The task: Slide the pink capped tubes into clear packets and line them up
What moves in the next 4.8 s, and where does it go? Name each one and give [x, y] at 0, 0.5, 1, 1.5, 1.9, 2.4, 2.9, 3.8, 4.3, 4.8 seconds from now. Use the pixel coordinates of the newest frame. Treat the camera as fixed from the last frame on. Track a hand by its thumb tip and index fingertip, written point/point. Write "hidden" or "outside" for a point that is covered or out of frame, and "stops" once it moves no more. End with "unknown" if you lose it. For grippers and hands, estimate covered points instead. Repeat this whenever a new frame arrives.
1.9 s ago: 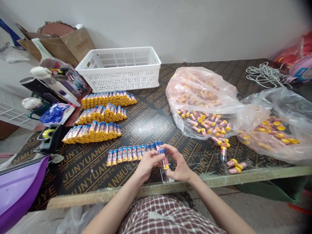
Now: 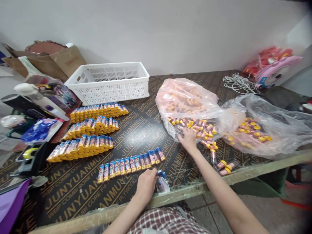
pink tube with yellow cap: hidden [179, 140] [163, 157] [154, 162] [157, 168] [160, 172] [159, 171] [159, 155] stops
clear packet with blue top: [160, 177] [150, 163] [145, 158] [150, 160] [155, 164] [159, 169] [158, 168] [158, 153] stops
clear packet with blue top: hidden hidden hidden hidden hidden hidden hidden hidden [159, 178] [158, 170]
left hand: [154, 176]/[157, 178] [153, 163]/[147, 161] [143, 151]/[143, 155] [145, 153]/[144, 156] [158, 161]/[159, 161] [162, 167]/[163, 166] [160, 164]/[161, 164] [162, 150]/[156, 148] [155, 178]/[156, 178] [157, 168]/[152, 167]
right hand: [179, 136]/[179, 131] [179, 140]/[180, 138] [168, 164]/[166, 157] [162, 171]/[157, 163] [163, 172]/[160, 152] [165, 179]/[159, 156] [162, 179]/[160, 153] [167, 155]/[165, 146] [182, 130]/[181, 127] [177, 146]/[179, 141]

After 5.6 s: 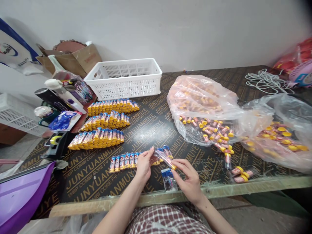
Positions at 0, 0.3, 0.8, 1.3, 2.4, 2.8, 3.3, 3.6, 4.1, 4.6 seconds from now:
pink tube with yellow cap: [168, 162] [167, 163] [170, 170] [170, 170] [163, 155] [161, 156] [161, 156] hidden hidden hidden
clear packet with blue top: [162, 156] [165, 160] [169, 167] [169, 167] [162, 153] [160, 154] [160, 154] hidden hidden hidden
pink tube with yellow cap: hidden hidden hidden hidden hidden [204, 137] [186, 150] [175, 155] [170, 155] [165, 162]
clear packet with blue top: hidden hidden hidden hidden hidden [167, 176] [169, 177] [156, 154] [156, 154] [161, 158]
left hand: [156, 148]/[155, 153] [164, 155]/[162, 151] [172, 162]/[173, 165] [171, 162]/[172, 164] [165, 155]/[163, 158] [164, 173]/[165, 176] [166, 171]/[164, 173] [159, 155]/[154, 150] [153, 148]/[152, 151] [162, 155]/[160, 151]
right hand: [175, 171]/[171, 162] [174, 169]/[170, 158] [175, 178]/[170, 154] [174, 178]/[172, 153] [198, 140]/[199, 136] [202, 137]/[202, 131] [186, 152]/[184, 149] [181, 162]/[178, 156] [178, 166]/[174, 159] [173, 167]/[167, 158]

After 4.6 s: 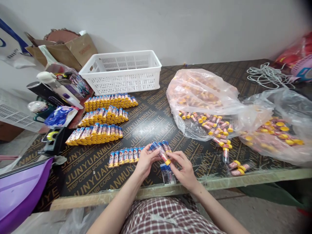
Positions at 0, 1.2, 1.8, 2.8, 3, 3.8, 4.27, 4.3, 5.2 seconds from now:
pink tube with yellow cap: [164, 157] [168, 165] [156, 151] [157, 151] [157, 151] hidden hidden hidden hidden
clear packet with blue top: [160, 153] [167, 163] [155, 149] [157, 150] [157, 150] hidden hidden hidden hidden
pink tube with yellow cap: hidden hidden hidden [194, 150] [190, 152] [175, 155] [166, 157] [166, 158] [170, 165]
clear packet with blue top: hidden hidden hidden [165, 170] [169, 170] [158, 151] [157, 150] [157, 151] [169, 163]
left hand: [162, 150]/[159, 146] [171, 161]/[172, 162] [161, 146]/[155, 141] [162, 169]/[163, 172] [168, 167]/[163, 168] [154, 145]/[153, 149] [159, 147]/[157, 147] [160, 148]/[157, 146] [170, 158]/[172, 160]
right hand: [172, 162]/[166, 153] [172, 173]/[169, 149] [183, 149]/[185, 136] [194, 151]/[191, 145] [191, 153]/[186, 147] [176, 159]/[177, 156] [170, 164]/[166, 156] [170, 165]/[165, 156] [174, 172]/[168, 149]

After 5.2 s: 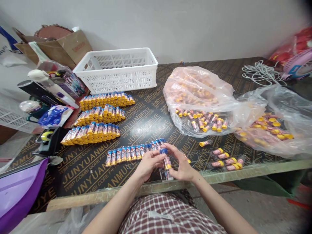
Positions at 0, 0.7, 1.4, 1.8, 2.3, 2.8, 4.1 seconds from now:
pink tube with yellow cap: [167, 162] [167, 162] [149, 150] [149, 151] [149, 151] hidden hidden
clear packet with blue top: [166, 159] [166, 159] [148, 148] [148, 150] [148, 150] hidden hidden
pink tube with yellow cap: [188, 161] [188, 161] [188, 161] [188, 161] [185, 153] [179, 143] [163, 161]
clear packet with blue top: hidden hidden hidden [164, 166] [165, 167] [156, 148] [162, 157]
left hand: [167, 155]/[168, 157] [168, 155]/[168, 155] [153, 145]/[148, 139] [165, 163]/[163, 164] [161, 164]/[162, 168] [159, 153]/[153, 146] [164, 153]/[165, 154]
right hand: [171, 168]/[165, 145] [171, 169]/[167, 146] [182, 153]/[187, 135] [185, 150]/[185, 144] [186, 155]/[185, 150] [184, 149]/[181, 145] [168, 165]/[168, 143]

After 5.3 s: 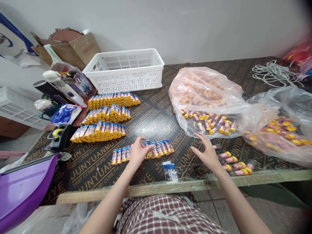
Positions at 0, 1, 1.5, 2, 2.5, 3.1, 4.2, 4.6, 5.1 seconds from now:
pink tube with yellow cap: [215, 148] [195, 143] [189, 146] [185, 153] [173, 156] [165, 157] [170, 164] [161, 157] [143, 151]
clear packet with blue top: hidden [168, 168] [170, 169] [161, 147] [160, 148] [161, 152] [169, 161] [160, 155] [142, 150]
left hand: [154, 146]/[147, 141] [165, 166]/[166, 168] [166, 168]/[167, 170] [162, 145]/[161, 147] [157, 143]/[157, 148] [161, 147]/[157, 142] [171, 158]/[170, 161] [162, 152]/[160, 155] [147, 146]/[143, 145]
right hand: [192, 146]/[194, 134] [196, 146]/[193, 141] [188, 148]/[190, 146] [184, 149]/[191, 130] [170, 160]/[176, 137] [172, 166]/[171, 146] [173, 171]/[172, 145] [170, 169]/[175, 141] [183, 143]/[188, 129]

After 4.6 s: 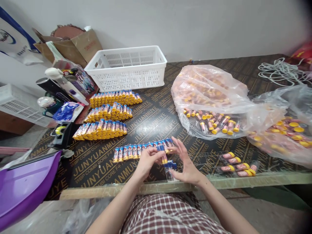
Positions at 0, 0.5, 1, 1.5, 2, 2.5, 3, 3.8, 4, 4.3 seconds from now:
pink tube with yellow cap: [163, 157] [144, 150] [145, 151] [145, 151] [145, 151] hidden hidden hidden hidden hidden
clear packet with blue top: [162, 154] [143, 148] [144, 150] [144, 150] [144, 150] hidden hidden hidden hidden hidden
pink tube with yellow cap: hidden hidden hidden [195, 126] [204, 130] [195, 129] [175, 146] [171, 161] [173, 164] [172, 164]
clear packet with blue top: hidden hidden [170, 169] [170, 168] [174, 169] [158, 147] [158, 146] [170, 157] [172, 161] [171, 160]
left hand: [164, 151]/[161, 154] [149, 145]/[144, 144] [170, 168]/[170, 167] [166, 165]/[168, 169] [171, 168]/[170, 169] [161, 144]/[159, 145] [155, 139]/[154, 143] [173, 155]/[174, 155] [175, 159]/[175, 159] [174, 160]/[175, 159]
right hand: [172, 168]/[177, 140] [185, 142]/[190, 129] [200, 120]/[205, 115] [201, 132]/[199, 129] [202, 134]/[204, 130] [194, 129]/[193, 122] [181, 155]/[178, 146] [175, 166]/[173, 143] [176, 170]/[171, 147] [176, 171]/[173, 147]

